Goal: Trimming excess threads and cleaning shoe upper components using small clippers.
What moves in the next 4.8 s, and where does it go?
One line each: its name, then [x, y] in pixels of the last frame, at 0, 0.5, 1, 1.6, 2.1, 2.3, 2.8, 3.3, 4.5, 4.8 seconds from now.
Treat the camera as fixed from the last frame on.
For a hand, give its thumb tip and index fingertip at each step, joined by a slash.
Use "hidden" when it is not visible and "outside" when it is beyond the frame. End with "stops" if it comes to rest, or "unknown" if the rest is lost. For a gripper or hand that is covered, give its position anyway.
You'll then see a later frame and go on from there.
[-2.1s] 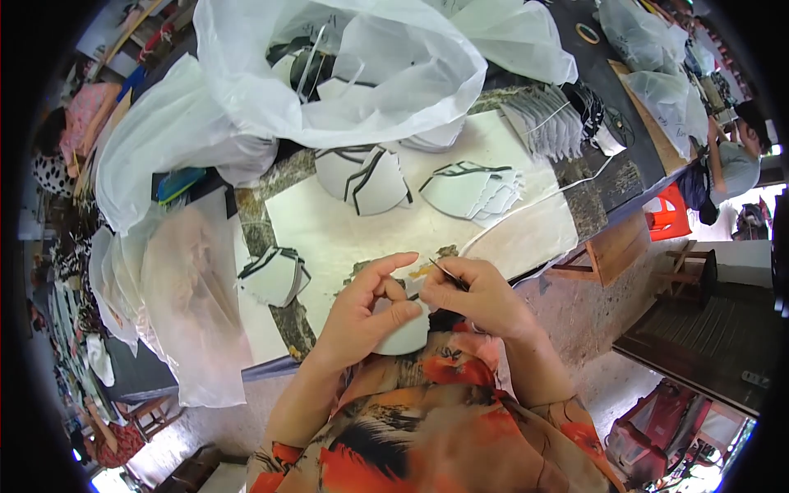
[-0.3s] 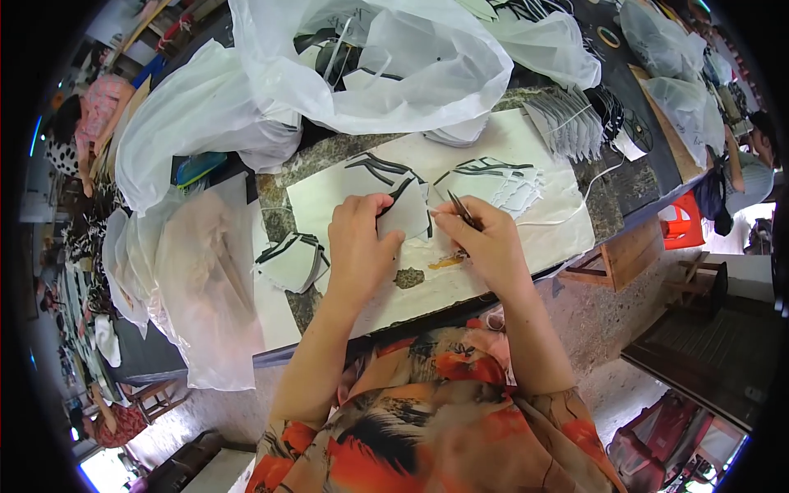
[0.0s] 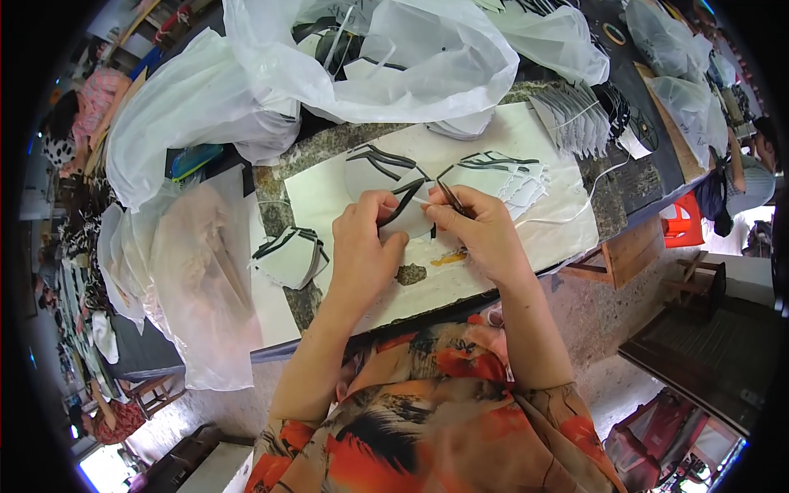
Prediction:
small black thread clippers: [452, 200] [456, 285] [475, 294] [437, 265] [438, 266] [439, 267] [438, 267] [450, 258] [459, 238] [461, 238]
grey shoe upper piece with black trim: [408, 211] [409, 276] [413, 278] [410, 291] [410, 291] [410, 290] [412, 291] [423, 288] [436, 282] [439, 280]
long thin white tape strip: [561, 219] [532, 221] [526, 224] [523, 238] [524, 240] [524, 240] [525, 240] [529, 238] [537, 212] [539, 213]
left hand: [395, 236]/[391, 200] [404, 299]/[393, 258] [414, 320]/[417, 301] [410, 323]/[417, 304] [408, 323]/[417, 305] [408, 323]/[415, 304] [410, 315]/[411, 302] [414, 314]/[412, 278] [422, 300]/[428, 269] [422, 301]/[433, 265]
right hand: [430, 208]/[430, 206] [433, 295]/[431, 286] [446, 306]/[449, 308] [427, 275]/[431, 270] [429, 272]/[433, 269] [430, 273]/[434, 269] [430, 272]/[434, 268] [440, 266]/[448, 260] [450, 245]/[457, 242] [452, 244]/[459, 240]

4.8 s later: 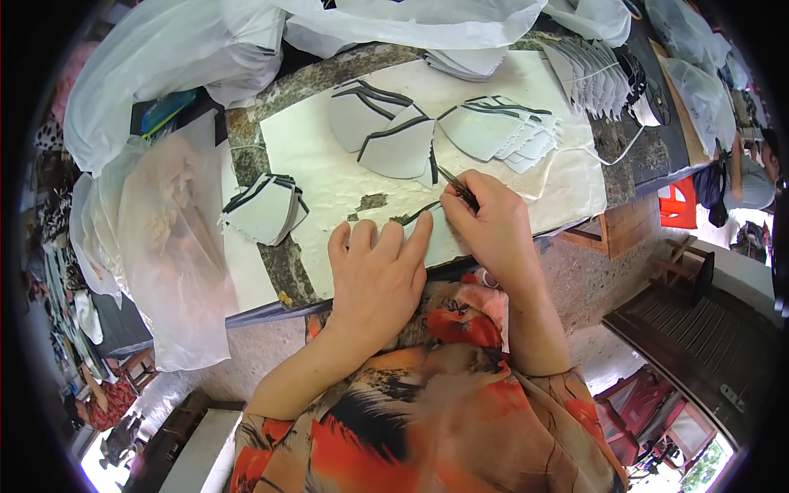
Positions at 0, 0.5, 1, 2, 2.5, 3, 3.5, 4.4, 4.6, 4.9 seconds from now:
small black thread clippers: [460, 190] [463, 192] [459, 194] [457, 203] [460, 221] [442, 248] [440, 231] [461, 203] [487, 224] [554, 148]
grey shoe upper piece with black trim: [434, 237] [435, 236] [419, 239] [421, 249] [416, 278] [395, 286] [407, 281] [406, 270] [431, 267] [483, 144]
left hand: [413, 259]/[427, 218] [412, 256]/[422, 214] [393, 261]/[388, 225] [415, 267]/[399, 225] [415, 275]/[407, 265] [394, 262]/[401, 250] [404, 259]/[411, 241] [404, 247]/[408, 231] [419, 238]/[419, 207] [387, 177]/[377, 137]
right hand: [450, 196]/[457, 192] [452, 198]/[462, 193] [453, 199]/[462, 197] [452, 208]/[460, 201] [433, 250]/[443, 237] [453, 255]/[436, 239] [446, 233]/[439, 240] [457, 213]/[448, 229] [454, 237]/[461, 241] [520, 145]/[518, 149]

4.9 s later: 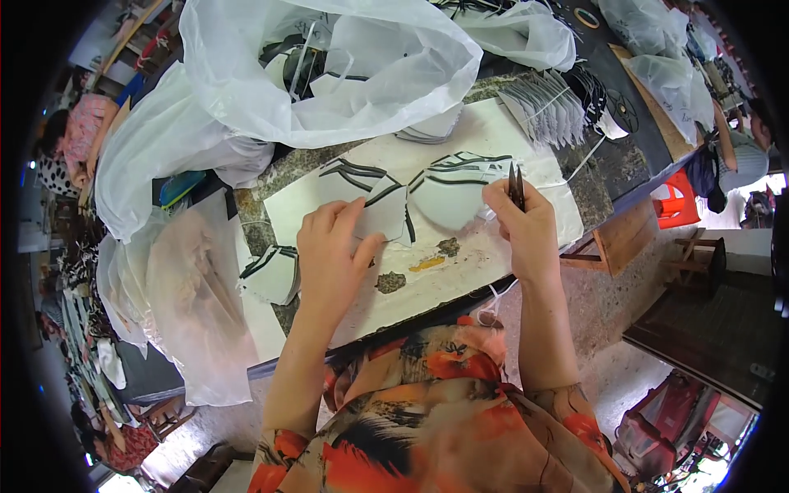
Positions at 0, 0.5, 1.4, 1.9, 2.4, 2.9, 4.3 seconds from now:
small black thread clippers: [517, 189] [456, 290] hidden hidden hidden [451, 285] [458, 269]
grey shoe upper piece with black trim: [383, 213] [384, 233] [376, 277] [378, 261] [382, 256] [389, 260] [414, 284]
grey shoe upper piece with black trim: [403, 230] [403, 228] [384, 262] [353, 216] stops
long thin white tape strip: [560, 184] [513, 214] [491, 223] [485, 220] [476, 240] [493, 233] hidden
left hand: [374, 239]/[361, 206] [376, 264]/[361, 234] [349, 259]/[358, 241] [333, 220]/[336, 207] [381, 295]/[383, 298] [394, 288]/[390, 276] [401, 323]/[402, 303]
right hand: [484, 193]/[485, 196] [435, 292]/[417, 279] [401, 314]/[376, 305] [389, 305]/[370, 286] [406, 322]/[381, 306] [425, 299]/[428, 295] [431, 276]/[437, 283]

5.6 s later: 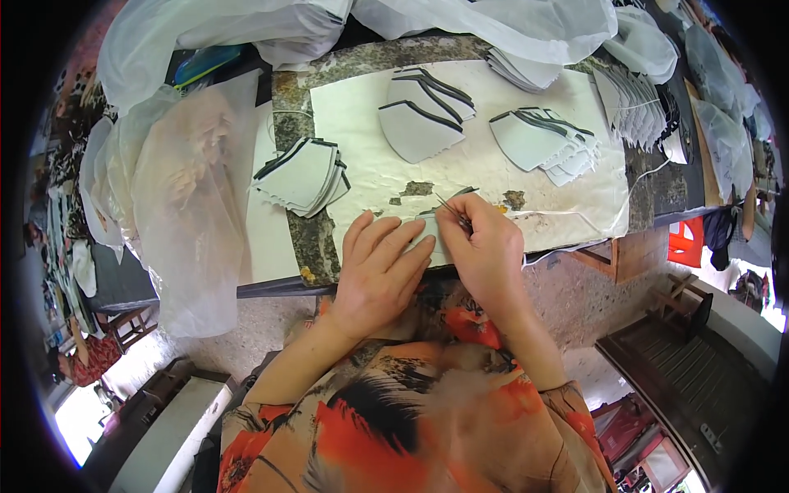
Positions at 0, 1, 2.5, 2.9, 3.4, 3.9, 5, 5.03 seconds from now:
small black thread clippers: [455, 214] [472, 206] [493, 176] [500, 195] [490, 207] [468, 244] stops
grey shoe upper piece with black trim: [438, 232] [444, 230] [456, 224] [451, 234] [443, 245] [400, 272] [417, 277] [416, 277]
long thin white tape strip: [573, 213] [575, 217] [591, 216] [590, 212] [584, 210] [575, 192] [569, 207] [569, 207]
left hand: [421, 262]/[430, 240] [425, 256]/[433, 223] [437, 253]/[449, 213] [428, 265]/[436, 227] [434, 250]/[431, 203] [427, 236]/[435, 235] [435, 259]/[434, 237] [435, 259]/[433, 238]
right hand: [443, 216]/[450, 214] [457, 210]/[465, 206] [482, 181]/[493, 186] [484, 202]/[491, 203] [474, 223]/[480, 219] [475, 255]/[466, 234] [468, 251]/[468, 240] [469, 251]/[469, 240]

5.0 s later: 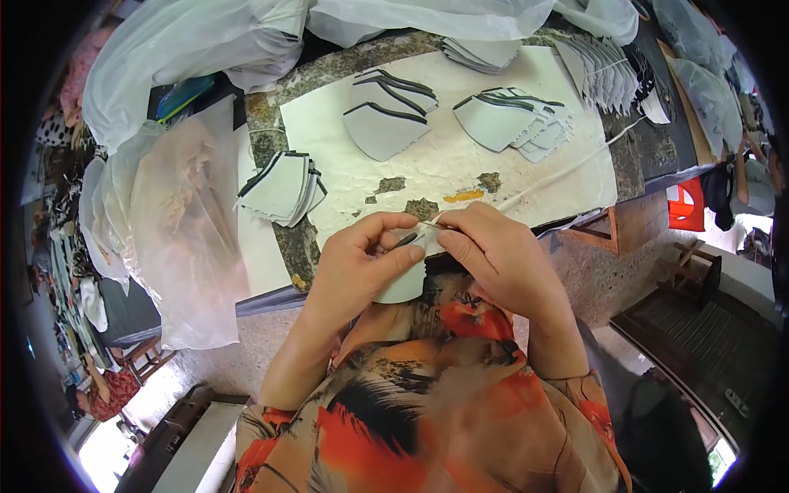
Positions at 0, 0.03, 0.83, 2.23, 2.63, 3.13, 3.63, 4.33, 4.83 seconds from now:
small black thread clippers: [444, 227] [444, 227] [436, 243] [436, 229] [440, 227] [465, 217] [465, 218] [486, 207] [493, 199]
grey shoe upper piece with black trim: [401, 271] [400, 271] [393, 277] [401, 286] [397, 278] [408, 271] [412, 265] [427, 254] [430, 249]
long thin white tape strip: [546, 181] [546, 181] [541, 169] [535, 167] [538, 169] [539, 169] [542, 169] stops
left hand: [417, 252]/[415, 231] [416, 251]/[414, 232] [410, 242]/[413, 232] [419, 249]/[427, 233] [417, 246]/[423, 225] [425, 256]/[412, 197] [429, 261]/[414, 186] [366, 200]/[405, 219] [413, 237]/[413, 245]
right hand: [445, 239]/[446, 229] [446, 239]/[447, 228] [447, 252]/[443, 238] [438, 236]/[443, 230] [445, 228]/[443, 236] [433, 229]/[441, 228] [443, 226]/[445, 225] [454, 222]/[454, 227] [462, 211]/[462, 216]

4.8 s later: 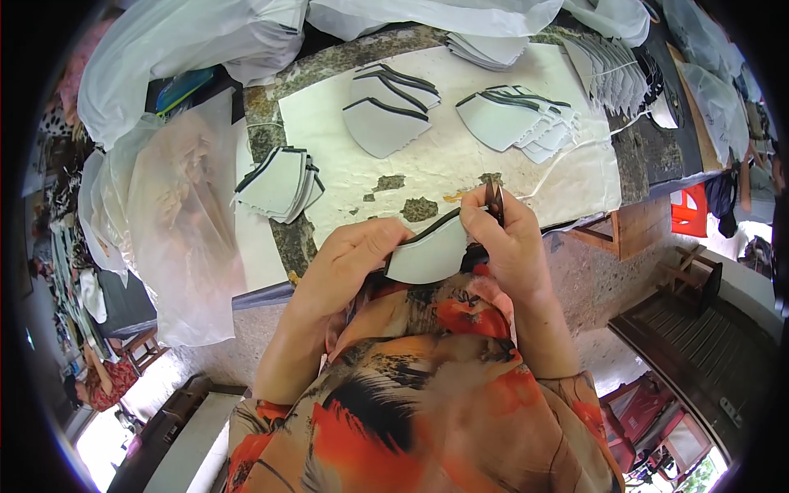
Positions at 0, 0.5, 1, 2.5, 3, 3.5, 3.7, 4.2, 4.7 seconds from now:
small black thread clippers: [494, 201] [493, 199] [494, 206] [499, 193] [585, 145] [453, 238] [455, 242] [462, 255] [473, 247]
grey shoe upper piece with black trim: [428, 250] [423, 241] [421, 220] [440, 231] [494, 121] stops
grey shoe upper piece with black trim: [383, 127] [383, 127] [383, 127] [383, 127] [389, 127] [375, 139] [401, 197] [403, 198] [416, 219]
long thin white tape strip: [550, 173] [559, 162] [562, 157] [562, 157] [616, 128] [586, 160] [568, 171] [553, 178] [561, 182]
left hand: [411, 237]/[411, 245] [420, 230]/[419, 233] [415, 211]/[414, 211] [429, 229]/[428, 224] [375, 158]/[365, 110] [366, 160]/[358, 112] [391, 209]/[387, 157] [436, 246]/[436, 233] [395, 253]/[395, 216]
right hand: [462, 211]/[462, 217] [467, 204]/[456, 211] [499, 187]/[467, 199] [475, 193]/[468, 203] [559, 135]/[558, 135] [445, 242]/[428, 222] [445, 261]/[428, 211] [435, 266]/[438, 185] [440, 256]/[440, 250]

